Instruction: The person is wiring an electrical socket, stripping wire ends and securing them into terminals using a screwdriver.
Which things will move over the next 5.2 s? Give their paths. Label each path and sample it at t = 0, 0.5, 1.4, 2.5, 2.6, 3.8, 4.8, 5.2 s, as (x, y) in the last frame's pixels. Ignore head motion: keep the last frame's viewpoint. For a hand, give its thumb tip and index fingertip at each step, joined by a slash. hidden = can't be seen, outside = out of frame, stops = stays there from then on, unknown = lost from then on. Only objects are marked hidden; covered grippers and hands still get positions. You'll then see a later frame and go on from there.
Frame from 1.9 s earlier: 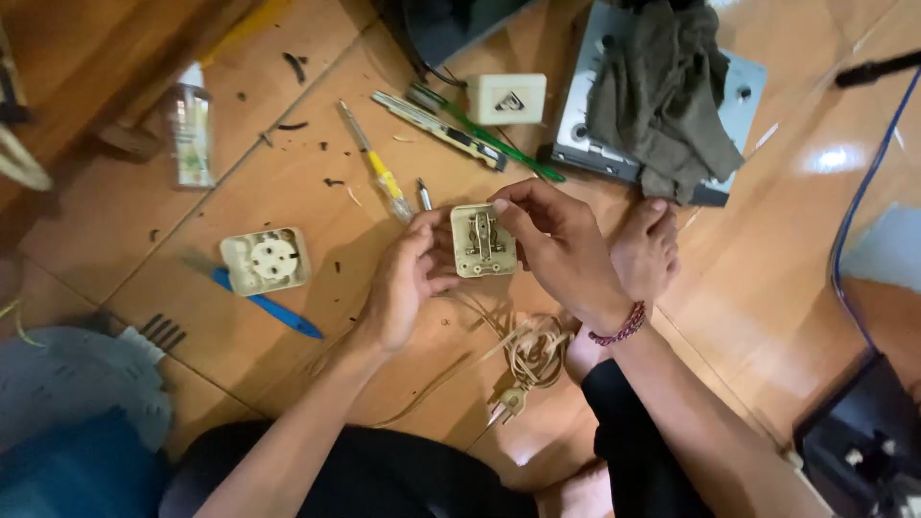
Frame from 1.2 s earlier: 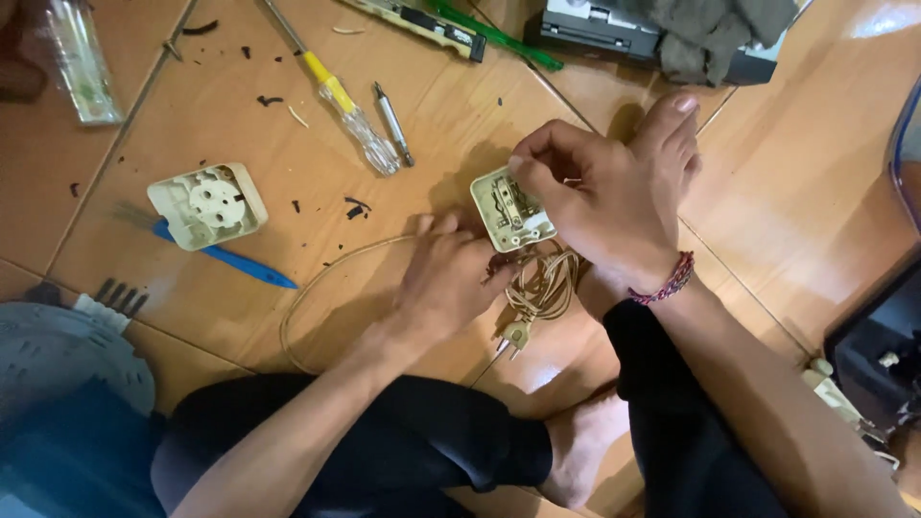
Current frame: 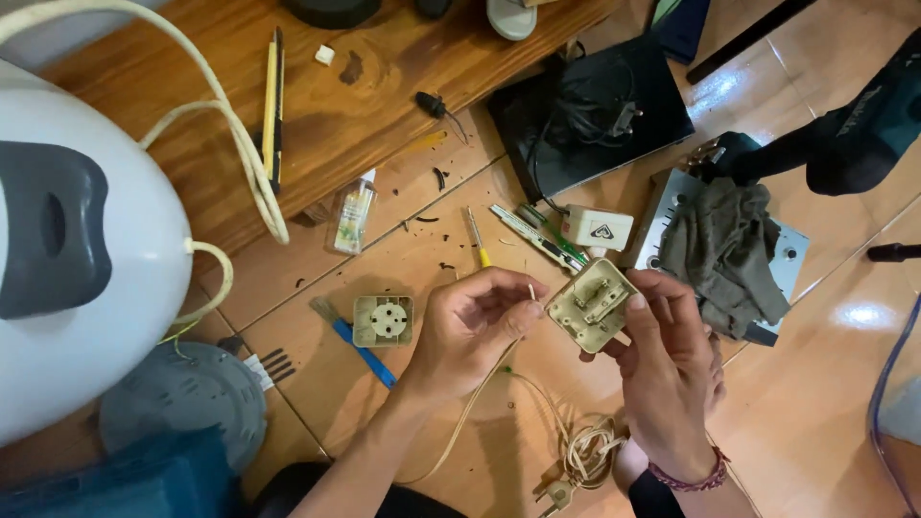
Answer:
beige socket base with metal terminals: (593, 305) (589, 304) (562, 291) (544, 287) stops
beige power cord with plug: (509, 350) (508, 353) (520, 351) (536, 368) (531, 367) (530, 364) (522, 342) (521, 343)
left hand: (535, 317)/(544, 299) (536, 321)/(538, 303) (543, 320)/(545, 308) (559, 340)/(565, 360) (558, 341)/(564, 345) (560, 344)/(565, 331) (556, 346)/(557, 338) (557, 342)/(555, 336)
right hand: (638, 304)/(631, 279) (636, 305)/(625, 283) (598, 294)/(603, 272) (576, 325)/(567, 330) (578, 329)/(576, 340) (587, 323)/(583, 333) (626, 306)/(590, 347) (595, 322)/(576, 324)

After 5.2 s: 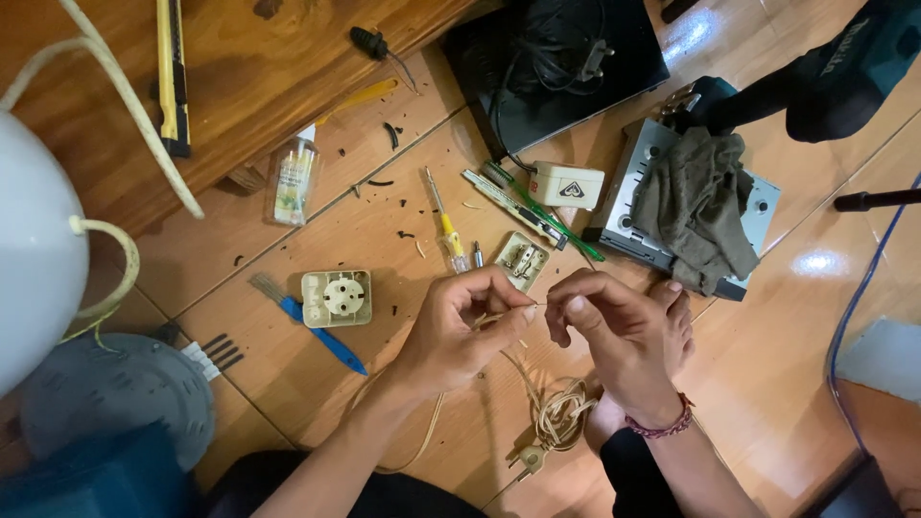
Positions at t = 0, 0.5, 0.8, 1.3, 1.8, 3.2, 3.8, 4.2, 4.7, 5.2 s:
left hand: (532, 321)/(531, 314) (534, 324)/(529, 318) (531, 325)/(529, 318) (533, 324)/(532, 317) (520, 317)/(522, 314) (518, 310)/(517, 307) (517, 308)/(515, 307) (516, 306)/(516, 304) (520, 308)/(518, 305) (521, 313)/(519, 307)
right hand: (572, 297)/(553, 300) (566, 307)/(550, 302) (583, 298)/(557, 298) (564, 315)/(549, 306) (545, 314)/(556, 301) (551, 290)/(561, 294) (549, 297)/(561, 292) (543, 302)/(560, 290) (547, 306)/(556, 291) (562, 307)/(553, 299)

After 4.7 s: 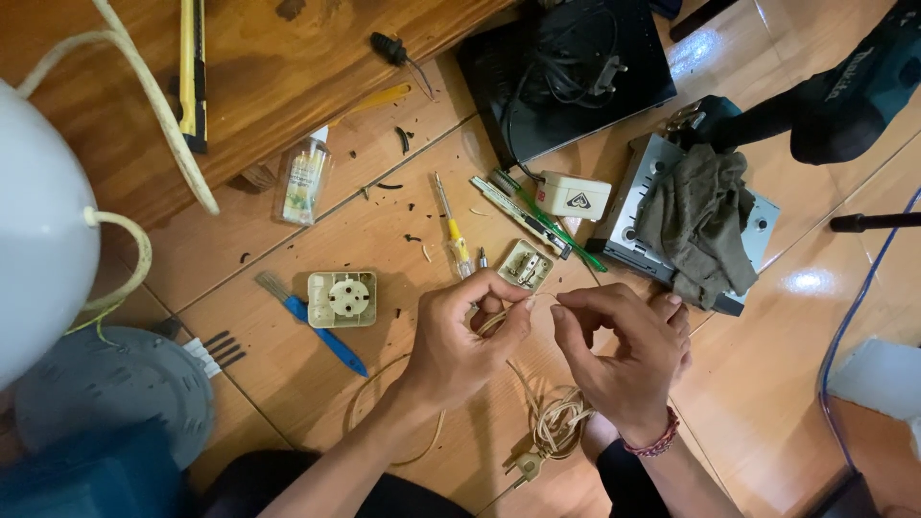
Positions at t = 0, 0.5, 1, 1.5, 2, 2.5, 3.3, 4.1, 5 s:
right hand: (555, 313)/(564, 299) (569, 315)/(560, 306) (565, 324)/(575, 300) (555, 315)/(563, 301) (564, 321)/(561, 309) (553, 322)/(559, 307) (552, 320)/(558, 303) (556, 325)/(551, 324) (553, 315)/(558, 304)

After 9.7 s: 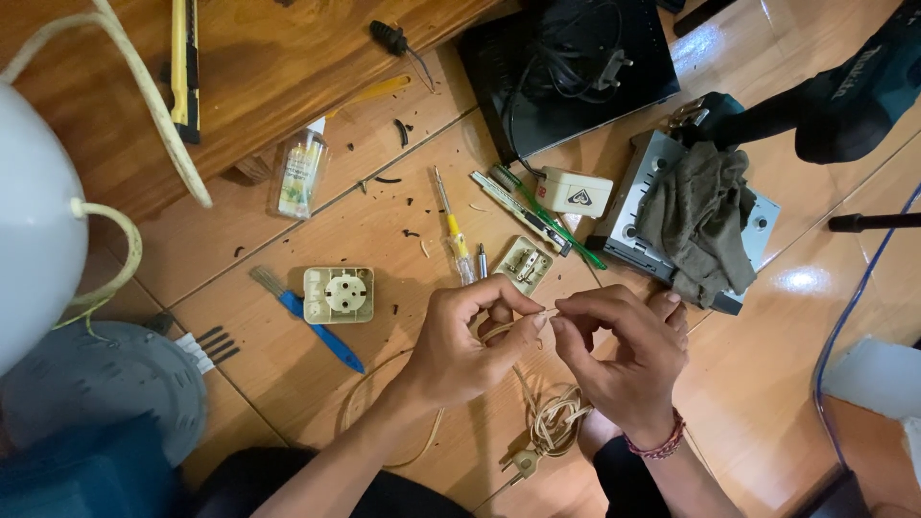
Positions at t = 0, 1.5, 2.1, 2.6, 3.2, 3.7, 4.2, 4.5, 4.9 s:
right hand: (555, 324)/(564, 305) (558, 314)/(565, 304) (556, 323)/(563, 306) (559, 321)/(563, 305) (559, 321)/(567, 309) (559, 321)/(567, 312) (583, 314)/(567, 306) (578, 310)/(559, 323) (572, 309)/(554, 324)

